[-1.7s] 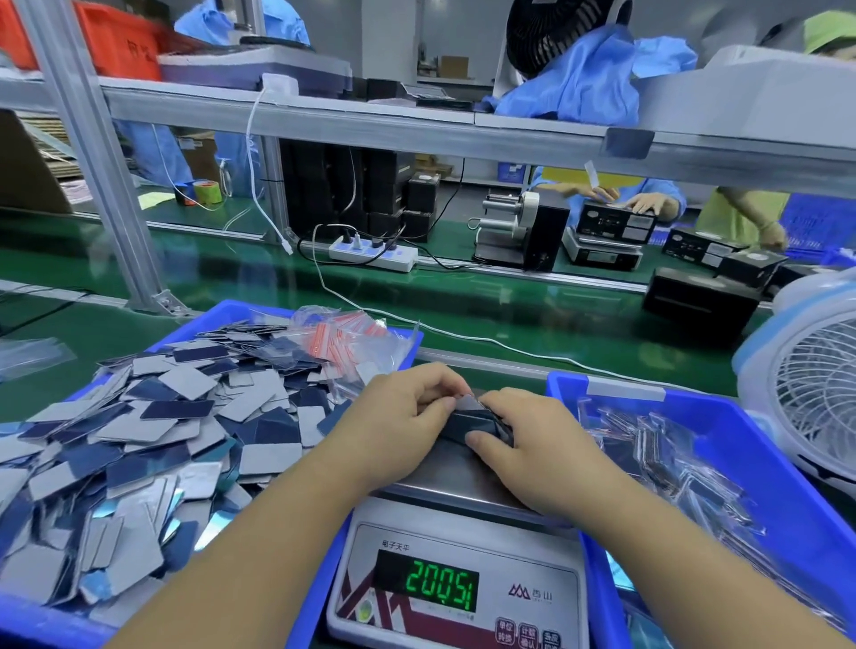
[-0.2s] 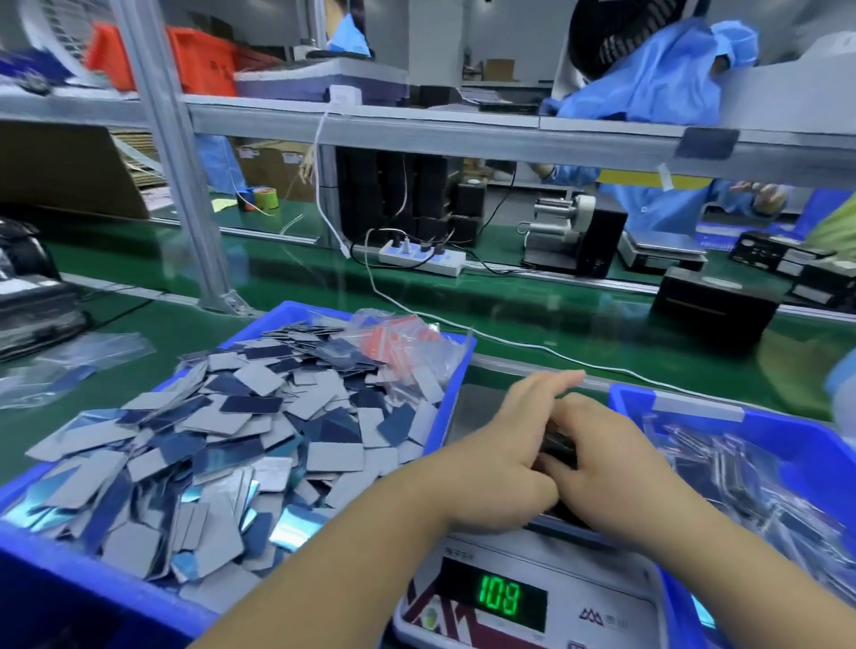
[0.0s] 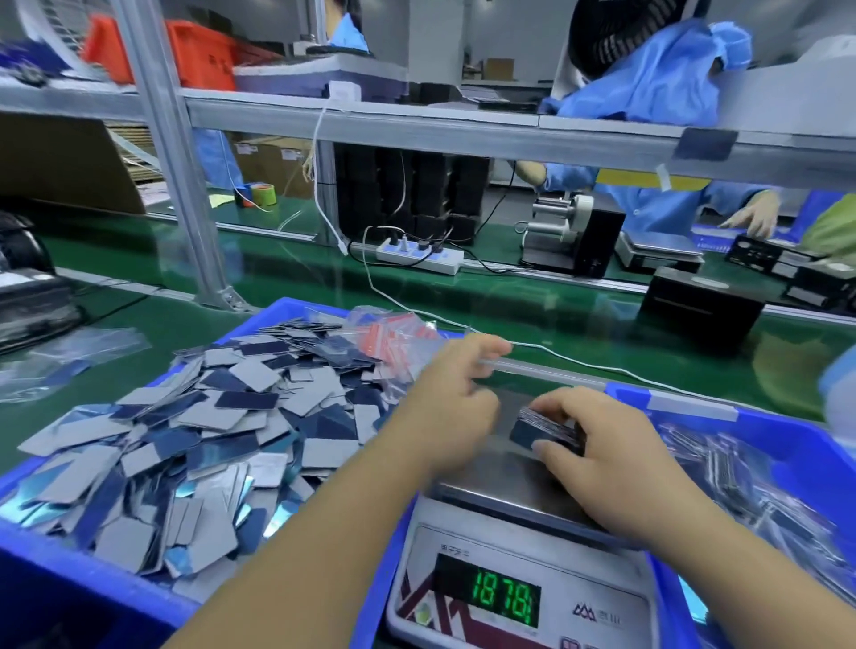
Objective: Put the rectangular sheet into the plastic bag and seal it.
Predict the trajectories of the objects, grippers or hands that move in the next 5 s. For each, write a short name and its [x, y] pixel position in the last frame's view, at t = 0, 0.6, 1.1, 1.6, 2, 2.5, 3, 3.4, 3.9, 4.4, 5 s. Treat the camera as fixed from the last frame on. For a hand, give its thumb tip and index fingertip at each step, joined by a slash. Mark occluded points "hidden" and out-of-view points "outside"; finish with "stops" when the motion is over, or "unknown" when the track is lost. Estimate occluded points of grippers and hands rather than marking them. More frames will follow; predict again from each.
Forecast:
stack of blue rectangular sheets: [546, 432] [539, 447] [542, 440] [556, 399] [543, 419] [549, 422] [534, 459] [539, 414] [561, 393] [549, 401] [534, 397]
small clear plastic bag: hidden hidden [400, 336] [525, 360] [513, 369] [453, 337] [451, 355] [464, 369] [473, 380] [479, 376] [501, 349]
left hand: [484, 399]/[517, 352] [381, 376]/[400, 364] [383, 360]/[385, 333] [518, 410]/[495, 360] [533, 447]/[525, 451] [496, 362]/[475, 401] [495, 376]/[490, 399] [501, 340]/[501, 391] [515, 367]/[522, 398] [531, 402]/[542, 392] [529, 386]/[541, 390]
right hand: [534, 447]/[521, 421] [530, 453]/[514, 427] [534, 451]/[524, 435] [538, 408]/[533, 382] [537, 439]/[522, 399] [542, 438]/[525, 412] [524, 465]/[509, 444] [531, 434]/[523, 398] [547, 408]/[548, 375] [534, 417]/[539, 388] [530, 425]/[551, 393]

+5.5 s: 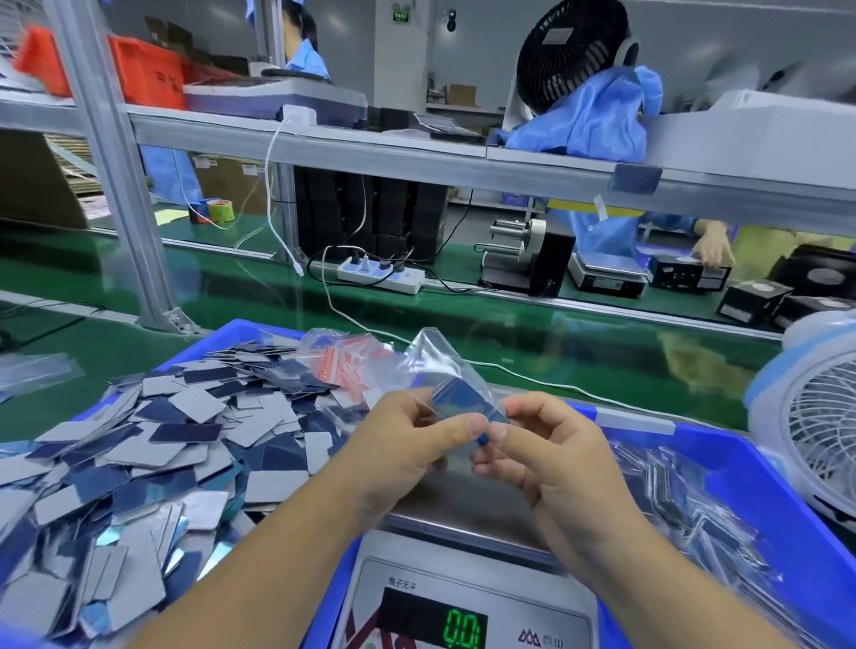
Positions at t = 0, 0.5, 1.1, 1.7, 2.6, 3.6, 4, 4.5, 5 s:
stack of blue rectangular sheets: [464, 407] [440, 406] [480, 444] [497, 460] [488, 465] [504, 453] [496, 445] [482, 416] [480, 417]
small clear plastic bag: [449, 377] [449, 397] [481, 431] [501, 449] [490, 454] [508, 441] [503, 434] [492, 408] [483, 411]
left hand: [487, 421]/[473, 425] [492, 427]/[498, 430] [490, 449]/[498, 405] [462, 446]/[476, 434] [480, 461]/[482, 437] [477, 442]/[469, 451] [463, 436]/[465, 436] [463, 416]/[466, 400] [458, 412]/[461, 391]
right hand: [480, 433]/[494, 416] [474, 450]/[470, 416] [498, 423]/[490, 405] [526, 426]/[524, 403] [507, 430]/[515, 413] [482, 451]/[498, 393] [488, 447]/[497, 391] [514, 416]/[529, 378] [506, 428]/[510, 410]

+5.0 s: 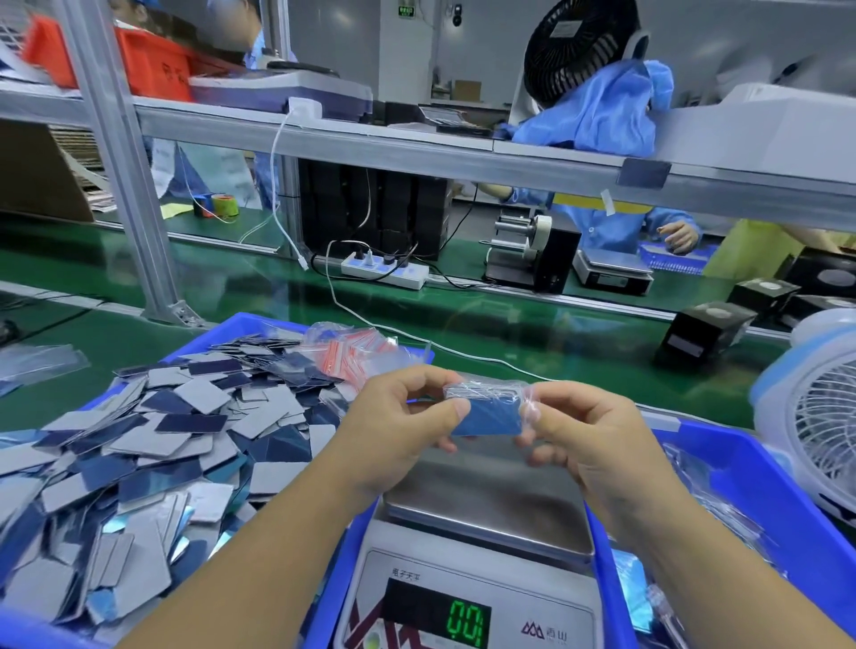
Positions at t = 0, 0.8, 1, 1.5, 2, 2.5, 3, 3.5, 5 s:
stack of blue rectangular sheets: [486, 411] [486, 418] [492, 411] [493, 412] [519, 416] [498, 463] stops
small clear plastic bag: [488, 404] [489, 413] [495, 405] [491, 406] [448, 388] [459, 392] [461, 378] hidden hidden
left hand: [463, 405]/[467, 385] [468, 415]/[478, 396] [477, 416]/[473, 385] [472, 417]/[474, 399] [408, 390]/[414, 386] [421, 385]/[422, 364] [445, 365]/[449, 352] [359, 366]/[361, 356] [487, 418]/[488, 416]
right hand: [512, 421]/[515, 404] [503, 435]/[510, 417] [504, 427]/[514, 402] [507, 430]/[504, 417] [537, 424]/[541, 424] [514, 456]/[517, 473] [521, 428]/[522, 441] [522, 431]/[520, 442] [493, 429]/[504, 404]

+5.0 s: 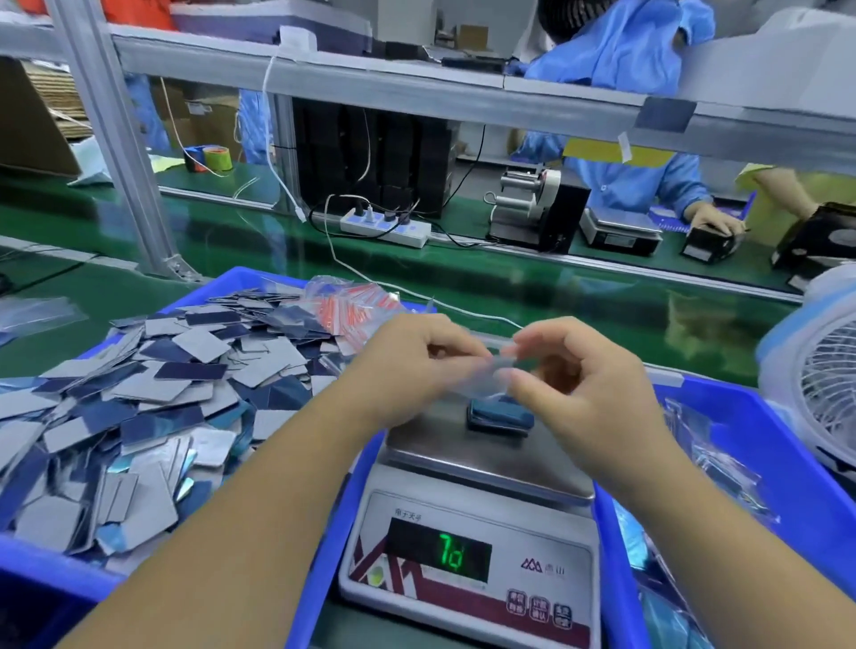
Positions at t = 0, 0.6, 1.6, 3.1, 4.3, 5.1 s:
stack of blue rectangular sheets: [500, 415] [500, 415] [507, 415] [496, 340] [508, 375] [517, 384]
small clear zip bag: [484, 375] [432, 306] [426, 316] [445, 309] [511, 361] [518, 373]
left hand: [492, 368]/[493, 366] [472, 335]/[443, 368] [473, 324]/[458, 347] [483, 332]/[488, 320] [509, 366]/[522, 333] [490, 380]/[500, 374]
right hand: [498, 378]/[510, 352] [519, 373]/[519, 361] [493, 431]/[503, 411] [496, 374]/[518, 347] [532, 343]/[537, 335] [539, 344]/[545, 347]

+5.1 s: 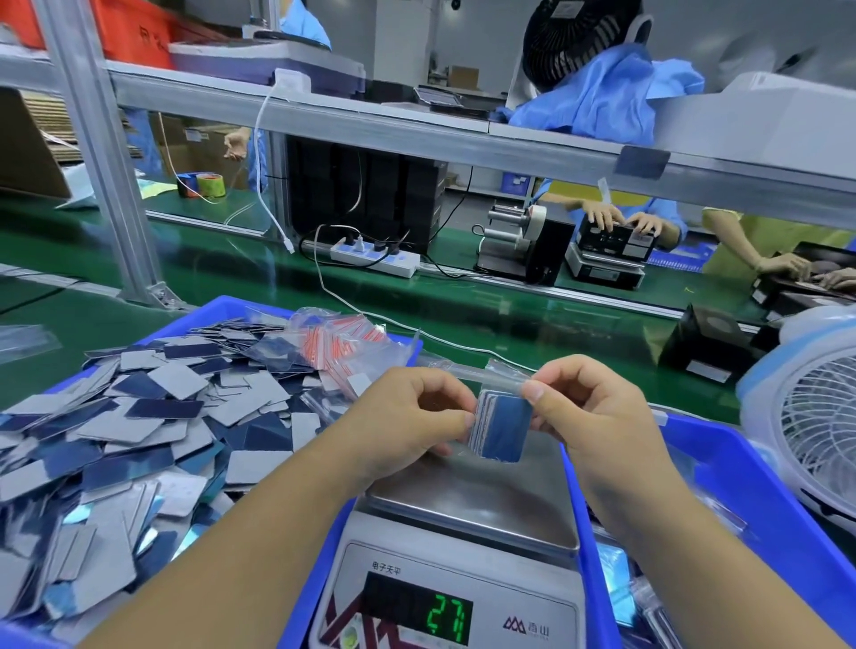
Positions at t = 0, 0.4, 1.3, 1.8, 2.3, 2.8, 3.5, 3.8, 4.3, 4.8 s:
stack of blue rectangular sheets: [500, 426] [510, 419] [502, 426] [479, 437] [482, 451] [484, 459] [491, 461] stops
small clear zip bag: [502, 413] [512, 405] [503, 413] [480, 426] [482, 440] [484, 451] [491, 457] stops
left hand: [473, 421]/[482, 416] [494, 415]/[498, 414] [475, 412]/[484, 421] [478, 396]/[476, 393] [493, 416]/[474, 403] [495, 416]/[494, 416] [484, 409]/[473, 418] [434, 378]/[449, 388] [397, 369]/[417, 370] [395, 367]/[407, 373]
right hand: [522, 385]/[527, 389] [540, 378]/[545, 380] [524, 383]/[532, 387] [513, 401]/[526, 387] [495, 411]/[508, 397] [502, 421]/[532, 405] [508, 417]/[540, 421] [527, 410]/[528, 410] [542, 407]/[534, 410] [538, 409]/[532, 414]

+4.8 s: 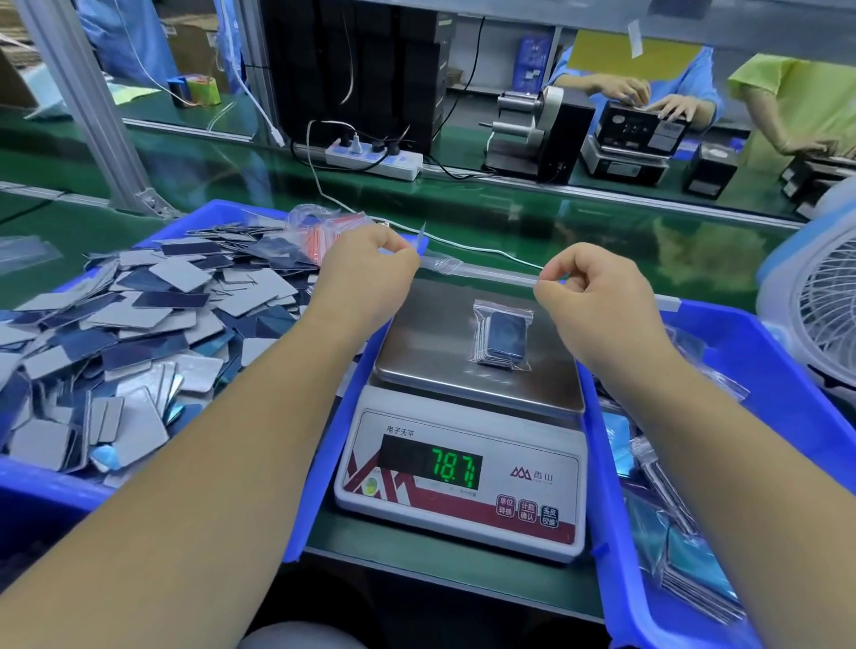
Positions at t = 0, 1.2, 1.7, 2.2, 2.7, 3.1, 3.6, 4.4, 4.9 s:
handful of loose blue and gray sheets: hidden hidden hidden hidden hidden [294, 318] [306, 381] [320, 305] [509, 345]
left hand: [400, 252]/[412, 259] [301, 290]/[300, 304] [326, 283]/[341, 276] [366, 328]/[323, 320] [344, 333]/[341, 299] [287, 322]/[297, 291] [300, 395]/[307, 354] [319, 316]/[329, 286] [502, 358]/[522, 312]
right hand: [548, 286]/[542, 290] [532, 327]/[576, 336] [499, 355]/[523, 368] [511, 358]/[525, 372] [513, 359]/[527, 372] [515, 355]/[525, 368] [513, 357]/[523, 371] [513, 360]/[522, 371] [556, 315]/[561, 332]

